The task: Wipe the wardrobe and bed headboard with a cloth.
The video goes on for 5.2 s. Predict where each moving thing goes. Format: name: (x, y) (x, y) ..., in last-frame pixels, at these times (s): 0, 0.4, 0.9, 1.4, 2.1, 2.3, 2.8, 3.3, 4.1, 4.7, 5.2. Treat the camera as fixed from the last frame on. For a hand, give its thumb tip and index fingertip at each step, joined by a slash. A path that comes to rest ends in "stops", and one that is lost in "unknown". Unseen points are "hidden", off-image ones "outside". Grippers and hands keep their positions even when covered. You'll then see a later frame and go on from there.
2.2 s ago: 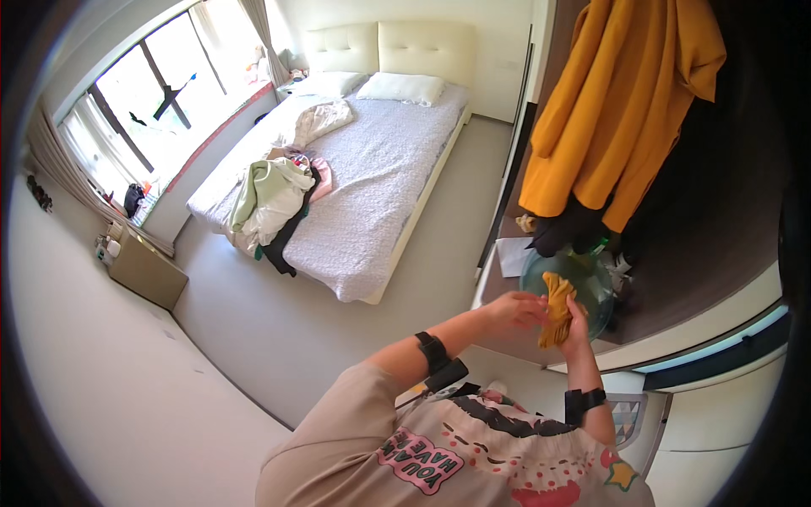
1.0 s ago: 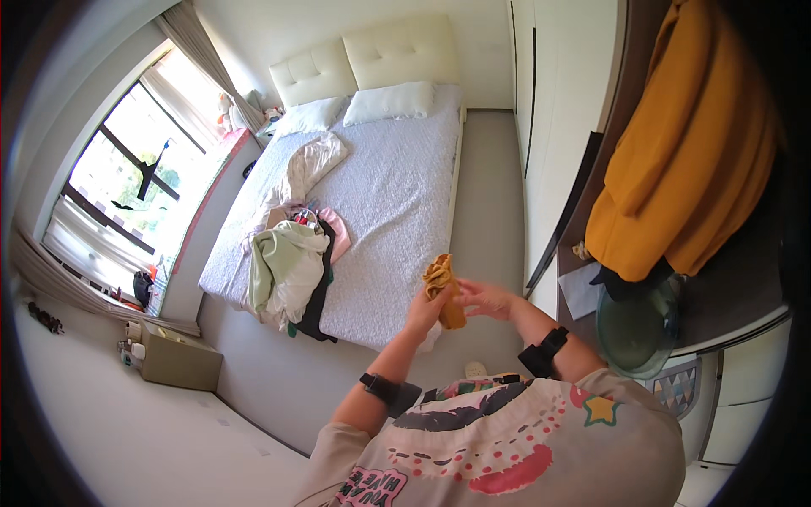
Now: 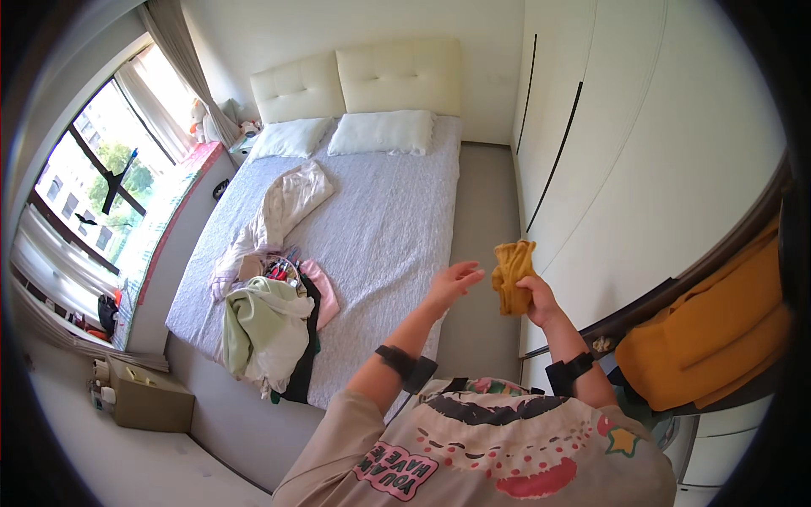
yellow cleaning cloth: (513, 276) (478, 288) (454, 264) (458, 281) (495, 287) (491, 274) (491, 242) (470, 258) (435, 276) (418, 278) (423, 255)
left hand: (480, 270)/(477, 262) (477, 275)/(474, 278) (444, 239)/(448, 246) (471, 265)/(463, 261) (462, 286)/(461, 279) (456, 276)/(452, 268) (419, 208)/(448, 214) (427, 247)/(437, 241) (383, 261)/(379, 253) (369, 271)/(374, 264) (367, 239)/(370, 241)
right hand: (515, 284)/(502, 268) (485, 290)/(488, 270) (480, 280)/(486, 271) (463, 285)/(462, 271) (516, 251)/(508, 252) (526, 229)/(511, 233) (554, 194)/(536, 203) (518, 251)/(510, 251) (495, 257)/(496, 245) (471, 277)/(470, 266) (486, 244)/(477, 246)

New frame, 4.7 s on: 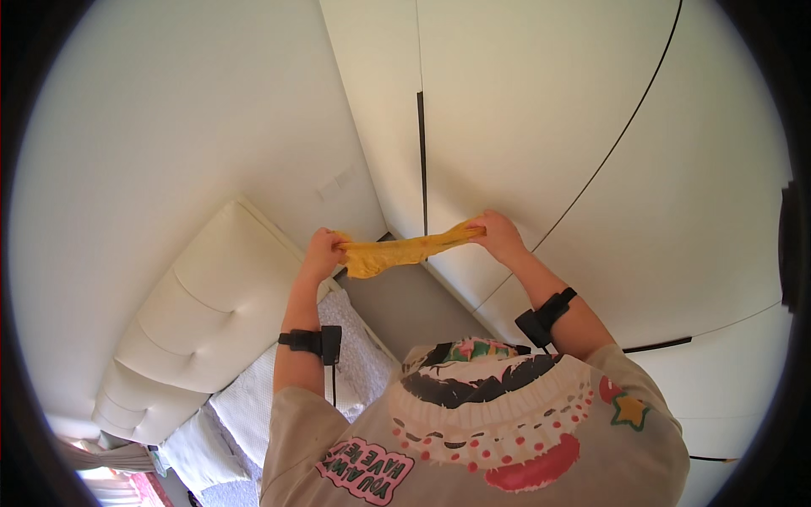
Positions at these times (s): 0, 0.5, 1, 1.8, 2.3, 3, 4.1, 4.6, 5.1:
yellow cleaning cloth: (405, 251) (409, 221) (445, 222) (483, 253) hidden hidden (566, 150) hidden (439, 20)
left hand: (342, 253)/(346, 243) (329, 213)/(334, 214) (464, 234)/(459, 217) (405, 228)/(436, 199) unknown
right hand: (474, 239)/(470, 225) (492, 194)/(479, 198) (456, 206)/(445, 211) (450, 209)/(407, 207) unknown

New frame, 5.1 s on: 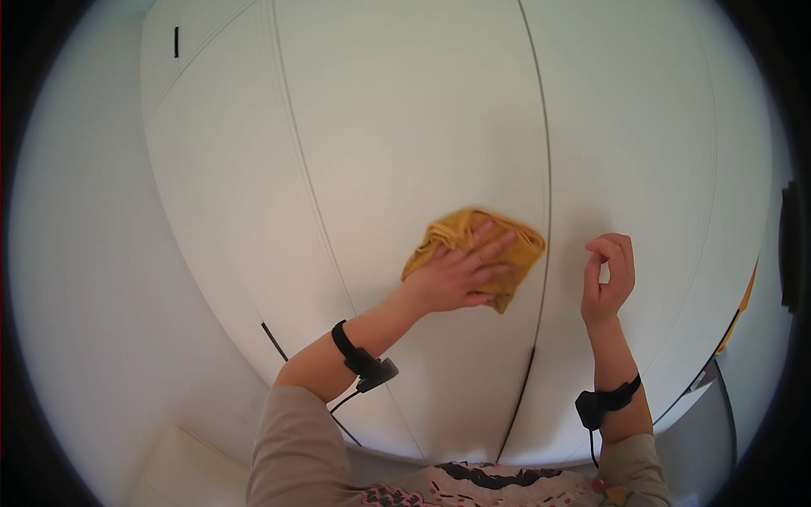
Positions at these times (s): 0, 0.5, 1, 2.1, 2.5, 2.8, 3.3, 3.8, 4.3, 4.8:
yellow cleaning cloth: (474, 257) (478, 100) outside outside (545, 71) (443, 82) (313, 26) (322, 155) (320, 297) (286, 154)
left hand: (490, 299)/(514, 267) (511, 148)/(534, 94) (477, 1)/outside (536, 23)/outside (569, 92)/(571, 56) (472, 90)/(469, 51) (340, 17)/outside (342, 157)/(323, 122) (341, 289)/(309, 265) (331, 166)/(316, 121)
right hand: (601, 255)/(594, 246) (625, 245)/(617, 235) (606, 131)/(596, 118) (655, 224)/(652, 216) (642, 314)/(641, 311) (596, 340)/(591, 336) (634, 196)/(628, 188) (634, 230)/(629, 225) (640, 297)/(635, 296) (567, 264)/(554, 261)

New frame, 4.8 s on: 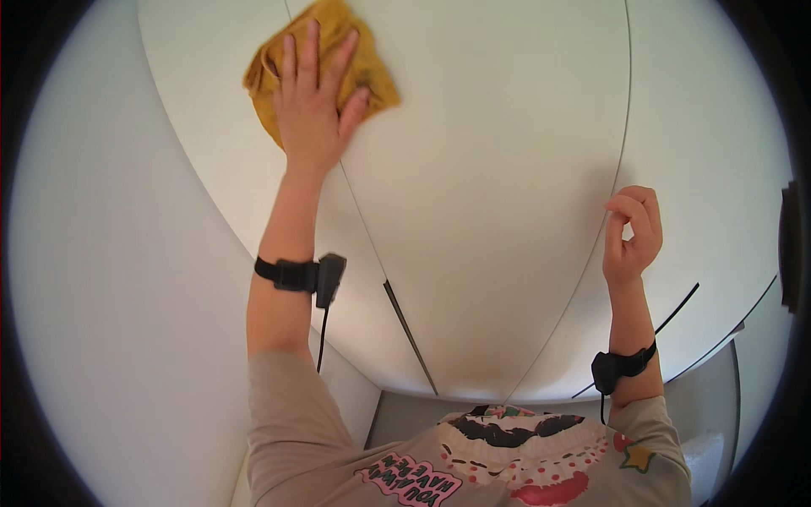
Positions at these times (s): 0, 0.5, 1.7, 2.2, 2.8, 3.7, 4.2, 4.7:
yellow cleaning cloth: (319, 72) (431, 263) (531, 289) (531, 232) (519, 60) (536, 278) (498, 106) (568, 233)
left hand: (370, 87)/(356, 36) (443, 285)/(460, 269) (536, 308)/(563, 288) (549, 262)/(567, 229) (552, 88)/(557, 27) (546, 302)/(560, 283) (537, 103)/(538, 60) (580, 257)/(598, 230)
right hand: (622, 210)/(611, 204) (660, 244)/(656, 241) (660, 243)/(657, 239) (651, 252)/(648, 248) (651, 238)/(648, 233) (642, 260)/(639, 255) (636, 241)/(634, 235) (631, 247)/(628, 241)

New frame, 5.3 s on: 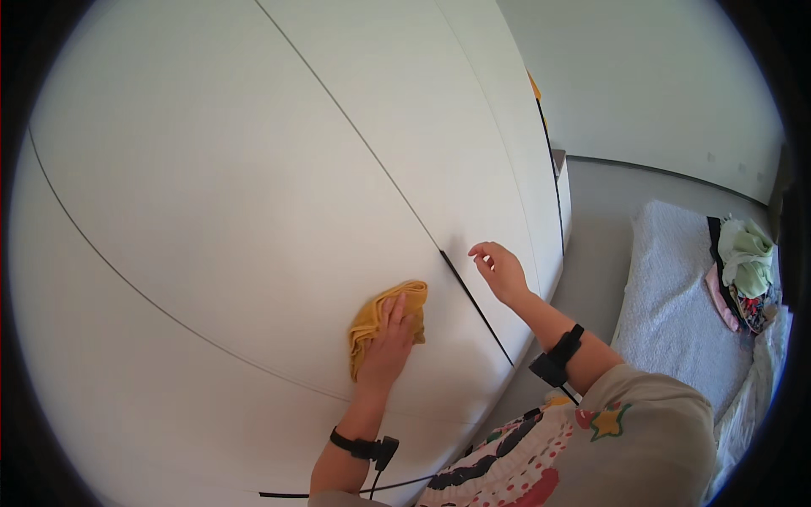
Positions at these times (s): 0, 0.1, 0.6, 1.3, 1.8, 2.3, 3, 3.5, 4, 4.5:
yellow cleaning cloth: (387, 327) (377, 316) (323, 286) (311, 332) (266, 343) (222, 299) (273, 291) (265, 281) (252, 259) (264, 237)
left hand: (411, 339)/(407, 317) (405, 330)/(398, 305) (362, 304)/(352, 262) (358, 347)/(342, 305) (324, 369)/(303, 317) (262, 310)/(229, 268) (295, 290)/(273, 264) (278, 271)/(255, 257) (268, 247)/(240, 231) (279, 230)/(251, 210)
right hand: (478, 259)/(473, 255) (480, 257)/(475, 253) (491, 240)/(485, 238) (512, 253)/(505, 254) (554, 251)/(547, 253) unknown

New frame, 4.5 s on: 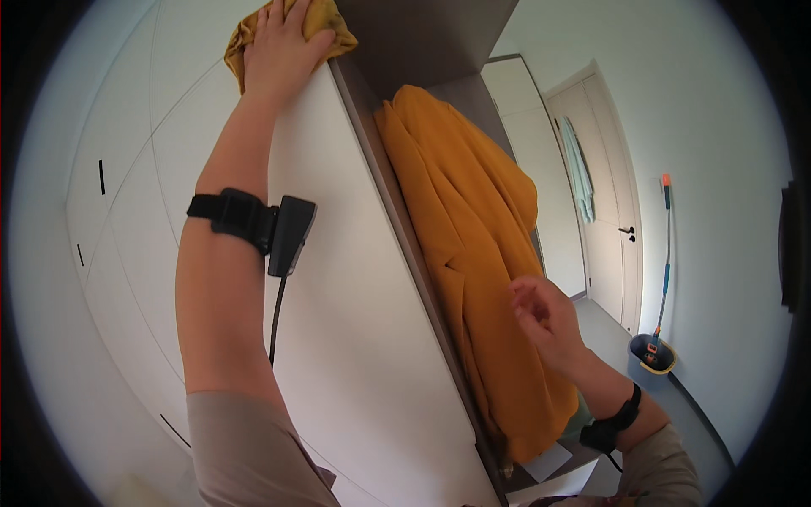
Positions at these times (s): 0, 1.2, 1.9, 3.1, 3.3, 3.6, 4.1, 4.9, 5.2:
yellow cleaning cloth: (289, 35) (404, 175) (504, 405) (439, 434) (444, 456) (366, 376) (408, 268) (429, 417) (399, 382)
left hand: (316, 31)/outside (453, 203)/(451, 142) (522, 411)/(532, 388) (463, 444)/(459, 428) (453, 468)/(459, 455) (403, 398)/(386, 370) (450, 273)/(435, 218) (463, 424)/(448, 408) (432, 390)/(400, 367)
right hand: (517, 312)/(511, 291) (535, 301)/(530, 292) (539, 307)/(533, 292) (617, 238)/(611, 213) (607, 239)/(605, 217) (588, 240)/(584, 217) (539, 247)/(520, 226) (477, 330)/(462, 295) (472, 337)/(460, 299)

